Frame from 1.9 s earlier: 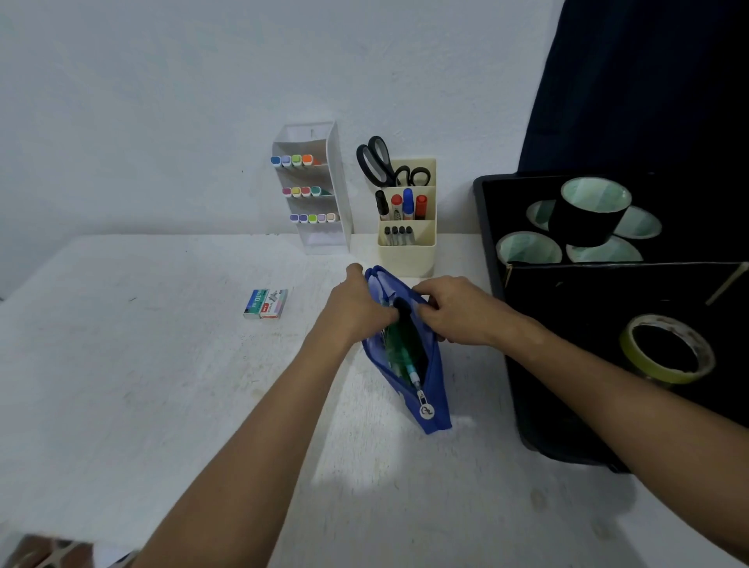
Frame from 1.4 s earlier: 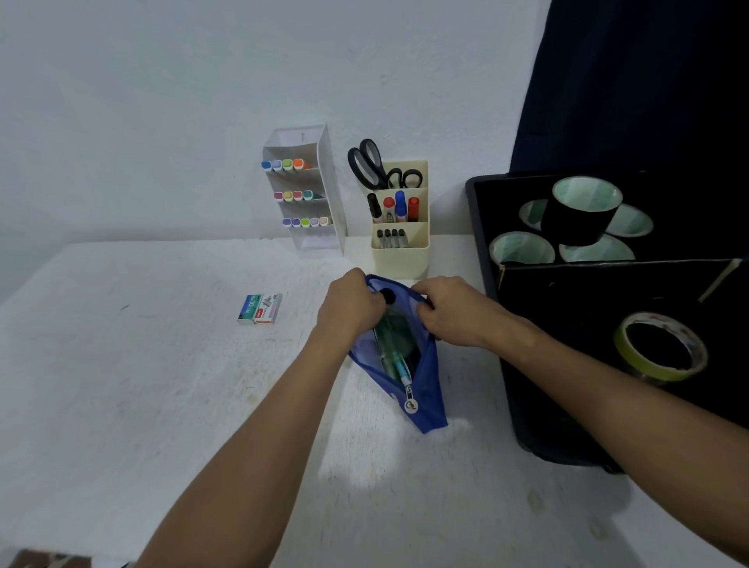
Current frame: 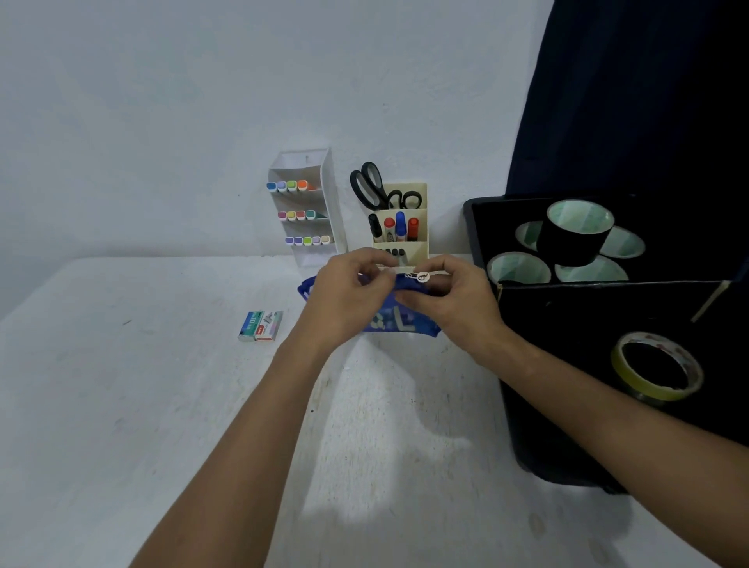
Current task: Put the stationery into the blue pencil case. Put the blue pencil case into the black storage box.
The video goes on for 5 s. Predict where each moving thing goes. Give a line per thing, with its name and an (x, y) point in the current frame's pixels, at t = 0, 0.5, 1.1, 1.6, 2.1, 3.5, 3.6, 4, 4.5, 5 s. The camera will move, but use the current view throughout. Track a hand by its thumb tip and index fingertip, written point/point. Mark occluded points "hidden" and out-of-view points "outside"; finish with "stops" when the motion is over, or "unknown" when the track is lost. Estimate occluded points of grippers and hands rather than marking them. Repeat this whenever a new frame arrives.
blue mesh pencil case: (377, 307) (377, 300) (374, 296) (397, 269) (498, 277) (614, 404) (614, 403) (612, 399) (604, 402) (597, 402)
left hand: (390, 264)/(398, 259) (410, 239)/(414, 255) (291, 281)/(293, 299) (348, 276)/(348, 281) (443, 263)/(439, 248) (539, 359)/(548, 343) (540, 355)/(547, 342) (595, 421)/(595, 386) (558, 400)/(596, 377) (563, 395)/(576, 373)
right hand: (397, 296)/(409, 275) (404, 285)/(411, 274) (415, 267)/(425, 267) (466, 222)/(471, 227) (540, 308)/(558, 259) (687, 414)/(692, 402) (682, 417)/(698, 408) (648, 406)/(664, 391) (634, 413)/(642, 397) (608, 411)/(619, 402)

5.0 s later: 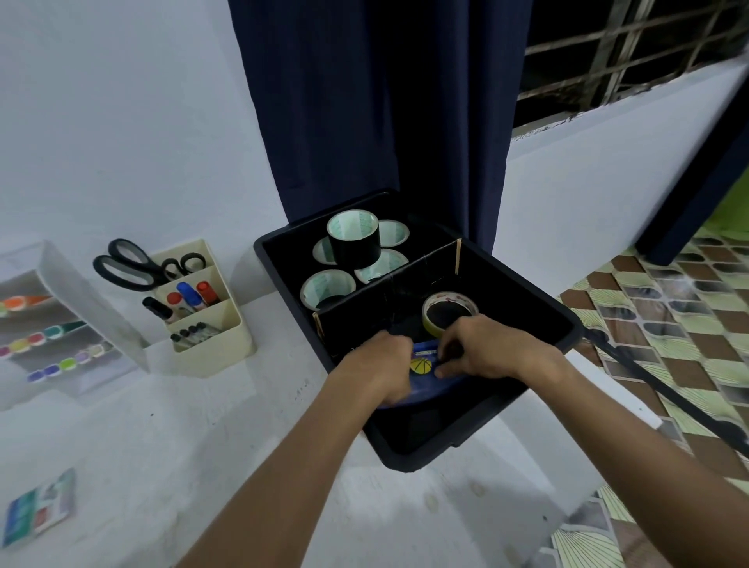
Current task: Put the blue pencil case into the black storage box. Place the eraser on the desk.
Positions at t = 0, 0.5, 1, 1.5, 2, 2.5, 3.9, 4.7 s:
blue mesh pencil case: (425, 372) (421, 374) (397, 368) stops
blue and green eraser: (20, 516) (20, 516) (21, 517) (23, 518) (80, 487) (112, 448) (96, 378) (103, 373)
white and red eraser: (54, 501) (54, 501) (49, 505) (43, 508) (105, 471) (138, 423) (104, 374) (103, 369)
left hand: (403, 379)/(406, 353) (396, 369)/(401, 366) (144, 363)/(153, 348) (36, 562)/(11, 495) (100, 507)/(71, 479) (139, 466)/(100, 420) (98, 381)/(95, 374) (87, 389)/(89, 371)
right hand: (436, 372)/(440, 359) (436, 376)/(432, 359) (179, 370)/(171, 365) (46, 548)/(54, 479) (116, 489)/(104, 441) (145, 440)/(137, 387) (112, 376)/(114, 367) (117, 370)/(118, 371)

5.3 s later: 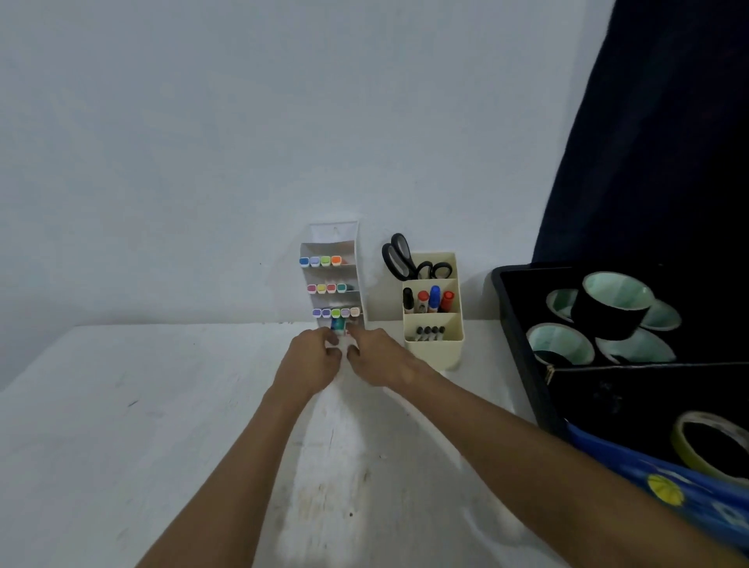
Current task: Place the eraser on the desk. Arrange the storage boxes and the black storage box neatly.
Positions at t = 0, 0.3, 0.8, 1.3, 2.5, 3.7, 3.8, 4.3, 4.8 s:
blue and green eraser: (338, 326) hidden hidden hidden hidden (361, 329) stops
white and red eraser: (351, 324) (359, 326) (371, 328) stops
clear tiered marker organizer: (332, 279) (332, 279) (337, 282) (333, 280) (352, 279) (359, 291) stops
cream pen and scissors organizer: (432, 310) (432, 310) (434, 314) (429, 311) (412, 312) (421, 324) stops
black storage box: (638, 396) (638, 396) (638, 396) (638, 396) (638, 396) (647, 415) (648, 416) (600, 420) (591, 430)
left hand: (331, 346)/(334, 341) (343, 295)/(342, 315) (357, 285)/(315, 271) (373, 299)/(318, 278) (383, 294)/(343, 283) (578, 442)/(561, 404) (572, 438)/(559, 409) (514, 441)/(503, 407) (492, 437)/(487, 400)
right hand: (351, 344)/(346, 327) (379, 294)/(369, 299) (457, 274)/(454, 257) (459, 308)/(447, 310) (435, 307)/(435, 300) outside outside outside (730, 492)/(739, 459)

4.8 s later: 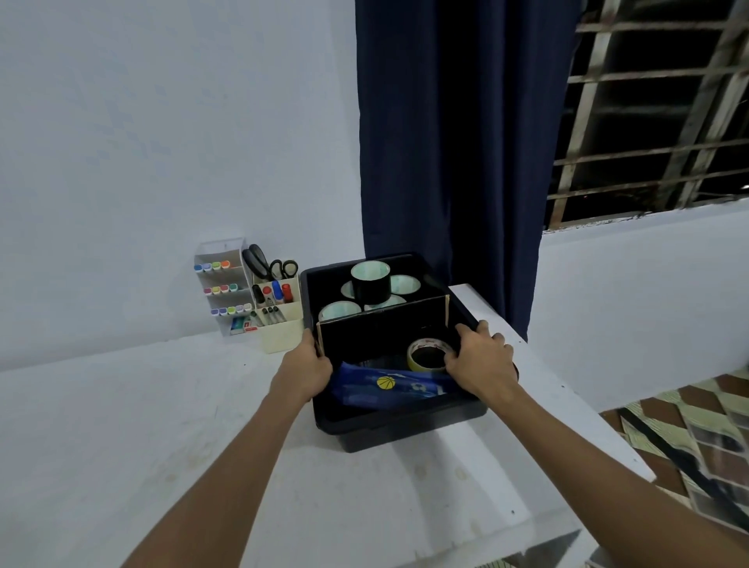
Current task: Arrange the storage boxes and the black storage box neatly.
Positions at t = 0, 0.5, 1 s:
left hand: (322, 356)/(321, 338) (320, 356)/(317, 336) (288, 303)/(281, 307)
right hand: (450, 351)/(459, 335) (446, 352)/(453, 332) (373, 301)/(371, 269)

